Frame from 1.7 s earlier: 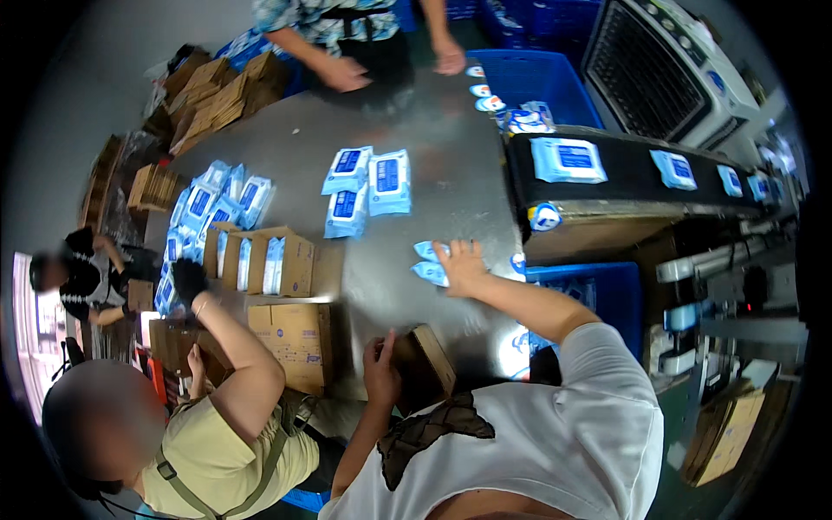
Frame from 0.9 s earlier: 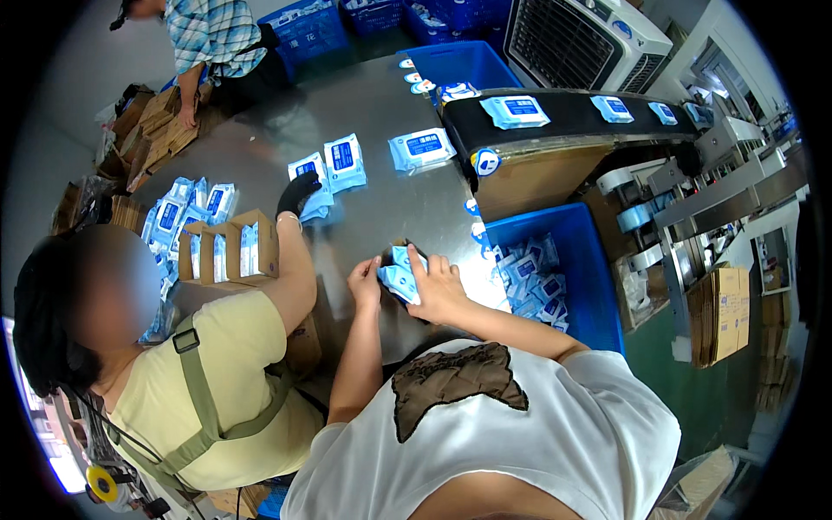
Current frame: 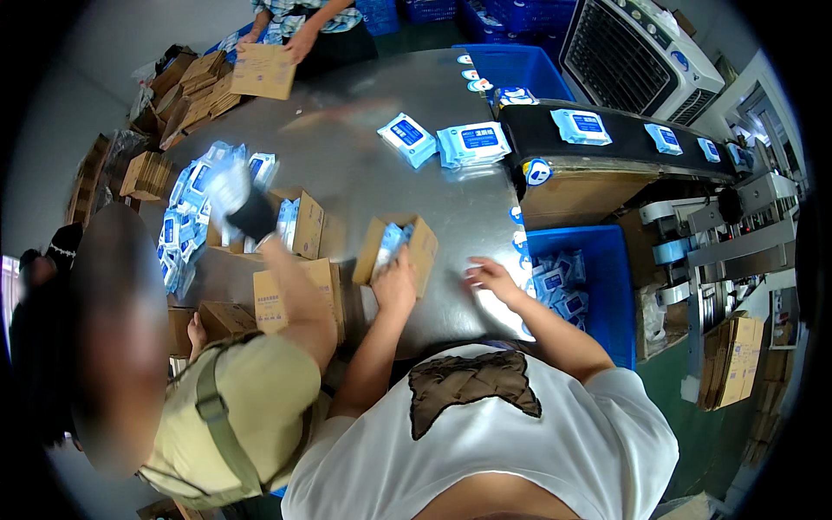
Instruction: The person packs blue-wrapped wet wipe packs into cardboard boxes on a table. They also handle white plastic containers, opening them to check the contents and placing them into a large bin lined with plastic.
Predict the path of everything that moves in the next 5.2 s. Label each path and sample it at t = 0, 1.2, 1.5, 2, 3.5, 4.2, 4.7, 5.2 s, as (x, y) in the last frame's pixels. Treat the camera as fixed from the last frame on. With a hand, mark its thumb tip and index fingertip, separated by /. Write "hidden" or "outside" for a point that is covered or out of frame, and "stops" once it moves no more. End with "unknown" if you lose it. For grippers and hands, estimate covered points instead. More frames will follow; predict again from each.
small cardboard box: (397, 253) (328, 214) (328, 214) hidden hidden hidden hidden hidden
pair of blue wet wipe packs: (391, 247) (317, 211) (317, 211) hidden hidden hidden hidden hidden
small cardboard box: (741, 360) (742, 345) (763, 321) (469, 292) (443, 281) (429, 300) stops
pair of blue wet wipe packs: hidden hidden hidden hidden hidden (478, 139) (485, 144) (415, 209)
left hand: (410, 266)/(399, 243) (440, 265)/(437, 253) (453, 267)/(449, 258) (411, 266)/(411, 267) (420, 281)/(408, 265) (394, 300)/(395, 258) (409, 302)/(416, 264) (412, 300)/(416, 263)
right hand: (475, 275)/(470, 260) (745, 349)/(748, 347) (779, 361)/(790, 344) (515, 288)/(510, 278) (458, 309)/(455, 270) (452, 275)/(451, 268) (500, 140)/(494, 118) (421, 213)/(403, 192)

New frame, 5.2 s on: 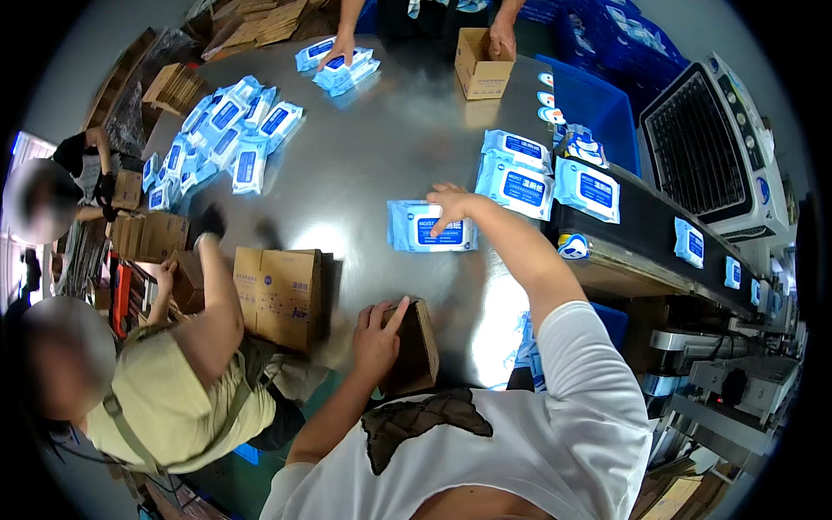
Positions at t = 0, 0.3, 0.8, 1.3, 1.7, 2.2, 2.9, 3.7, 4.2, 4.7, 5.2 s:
small cardboard box: (411, 346) (408, 349) (414, 340) (412, 343) (430, 328) (436, 339) (335, 272) stops
pair of blue wet wipe packs: (433, 226) (419, 259) (479, 286) (422, 342) (421, 320) (438, 332) (322, 256) (337, 270) stops
blue wet wipe pack with flip lid: hidden hidden hidden hidden (702, 408) (702, 408) (702, 408) (642, 218) (575, 345) (527, 519) hidden
left hand: (390, 333)/(407, 301) (394, 332)/(409, 299) (403, 312)/(417, 287) (410, 286)/(411, 281) (417, 285)/(417, 280) (424, 322)/(420, 305) (356, 277)/(342, 255) (361, 361)/(363, 345) (446, 347)/(444, 312) (448, 389)/(451, 350) (428, 464)/(451, 418)
right hand: (436, 237)/(427, 204) (423, 277)/(420, 231) (477, 295)/(511, 252) (426, 365)/(463, 309) (420, 341)/(444, 304) (445, 356)/(471, 304) (509, 327)/(519, 303) (596, 217)/(606, 166) (477, 323)/(485, 265) (466, 410)/(465, 381) (515, 457)/(502, 428)

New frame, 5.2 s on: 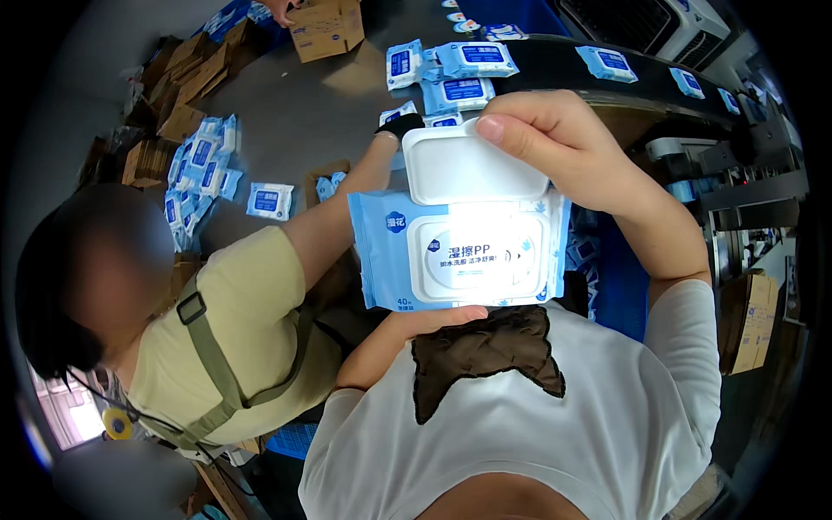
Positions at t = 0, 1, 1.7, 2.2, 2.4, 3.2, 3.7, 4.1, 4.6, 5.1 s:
small cardboard box: (328, 186) (328, 186) (328, 186) (328, 186) (328, 186) (323, 199) (302, 166) stops
pair of blue wet wipe packs: (330, 186) (330, 186) (330, 186) (330, 186) (330, 186) (312, 194) (291, 159) stops
blue wet wipe pack with flip lid: (462, 251) (472, 263) (392, 234) (407, 208) (427, 222) (478, 109) (486, 122) stops
right hand: (483, 130)/(479, 151) (451, 159)/(456, 158) (457, 166)/(450, 160) (460, 271)/(421, 214) (462, 277)/(436, 207) (459, 142)/(487, 110) (671, 193)/(686, 171) (738, 316)/(754, 303) (773, 310)/(777, 312) unknown

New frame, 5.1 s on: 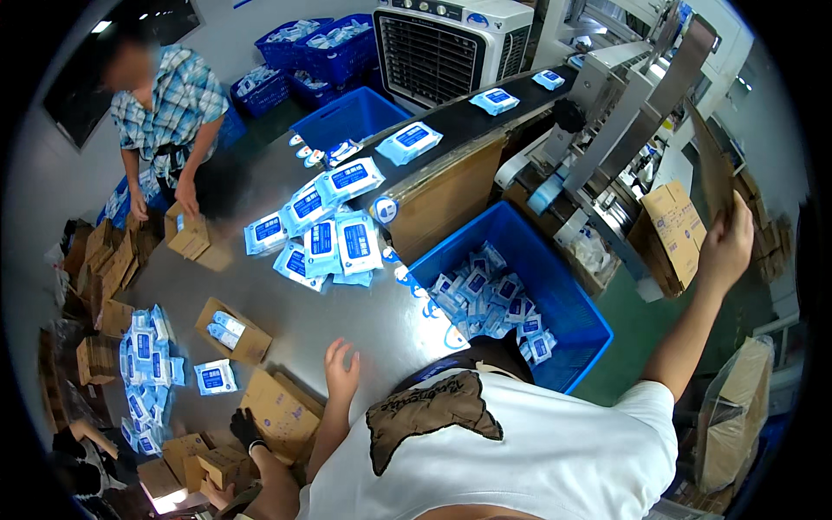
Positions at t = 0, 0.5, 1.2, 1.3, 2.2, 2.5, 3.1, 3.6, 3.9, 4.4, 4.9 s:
blue wet wipe pack with flip lid: (358, 242) (358, 242) (358, 242) (358, 242) (358, 242) (353, 247) (373, 279) (357, 328) (359, 339) (366, 351) (312, 339)
small cardboard box: (712, 169) (395, 344) (379, 353) (377, 356) (363, 356) (389, 339) (359, 358) (368, 354) (370, 344) (368, 345) (317, 343)
left hand: (358, 355)/(352, 345) (328, 336)/(327, 342) (359, 371)/(354, 359) (357, 365)/(339, 355) (337, 377)/(333, 345) (360, 352)/(356, 320) (338, 362)/(336, 325) (339, 334)/(337, 321) (331, 329)/(330, 329) (331, 330)/(327, 327) (368, 358)/(340, 344)
right hand: (721, 216)/(728, 191) (418, 324)/(412, 317) (366, 344)/(353, 321) (370, 350)/(357, 326) (378, 252)/(384, 254) (351, 248)/(352, 246) (390, 299)/(372, 256) (373, 339)/(374, 276) (376, 356)/(358, 317) (392, 351)/(367, 319) (373, 334)/(369, 320)

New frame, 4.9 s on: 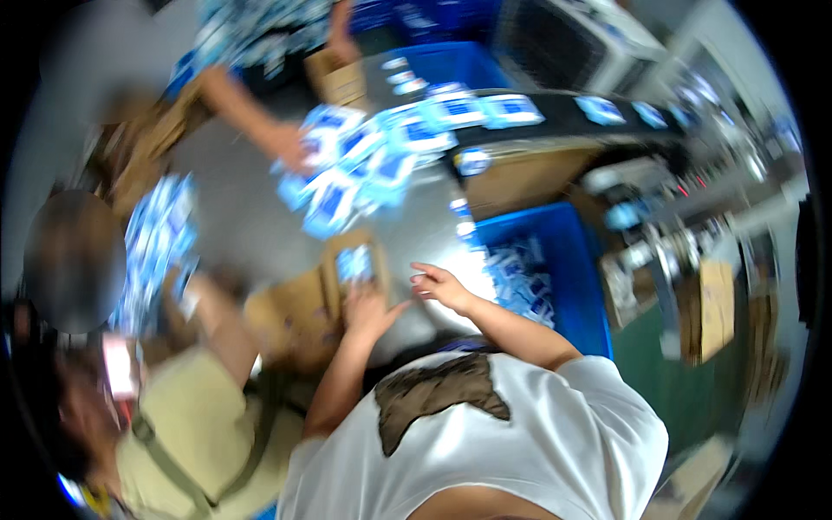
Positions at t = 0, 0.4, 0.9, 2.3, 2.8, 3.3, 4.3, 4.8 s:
blue wet wipe pack with flip lid: (354, 264) (335, 257) (342, 257) (343, 271) stops
small cardboard box: (716, 308) (720, 296) (742, 279) (449, 292) (449, 287) (425, 294) stops
pair of blue wet wipe packs: hidden hidden hidden hidden hidden (438, 133) (417, 203) (418, 229)
left hand: (405, 303)/(380, 279) (364, 290)/(352, 276) (384, 285)/(357, 252) (444, 326)/(442, 320) (422, 277)/(411, 257) (402, 277)/(390, 245) (400, 276)/(405, 242) (401, 278)/(404, 242)
right hand: (420, 279)/(417, 264) (692, 271)/(707, 253) (749, 285)/(753, 274) (447, 277)/(447, 262) (474, 324)/(453, 281) (453, 279)/(440, 301) (409, 201)/(421, 193) (423, 250)/(417, 222)

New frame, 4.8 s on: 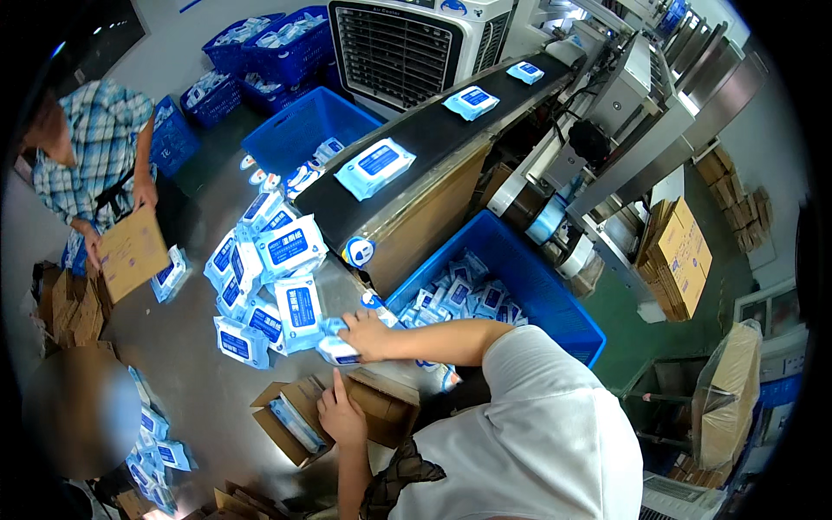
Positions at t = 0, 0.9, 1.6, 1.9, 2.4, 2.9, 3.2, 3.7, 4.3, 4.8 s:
blue wet wipe pack with flip lid: (296, 422) (296, 422) (296, 422) (284, 420) (243, 462) (251, 474) (251, 474) (251, 474) (251, 474) hidden
small cardboard box: (295, 420) (295, 420) (295, 420) (280, 422) (244, 460) (248, 470) (248, 470) (248, 470) (248, 470) hidden
small cardboard box: (381, 407) (364, 403) (387, 395) (332, 418) (296, 453) (298, 472) stops
pair of blue wet wipe packs: (343, 343) (368, 408) (389, 395) (337, 414) (284, 456) (285, 468) stops
flattened cardboard box: (684, 255) (684, 255) (684, 255) (684, 255) (684, 255) (686, 251) (687, 252) (689, 282) (355, 402) (341, 417)
left hand: (350, 400)/(334, 371) (337, 384)/(337, 381) (329, 402)/(302, 392) (329, 423)/(304, 417) (270, 468)/(264, 474) (273, 436)/(251, 432) (310, 423)/(292, 415) (361, 412)/(352, 399) (333, 409)/(319, 399) (324, 441)/(300, 428)
right hand: (359, 357)/(341, 332) (398, 426)/(373, 380) (422, 379)/(403, 355) (367, 419)/(347, 382) (335, 421)/(325, 403) (673, 265)/(692, 242) (676, 275)/(681, 261) (740, 300)/(745, 286) (404, 393)/(395, 379) (439, 194)/(453, 199)

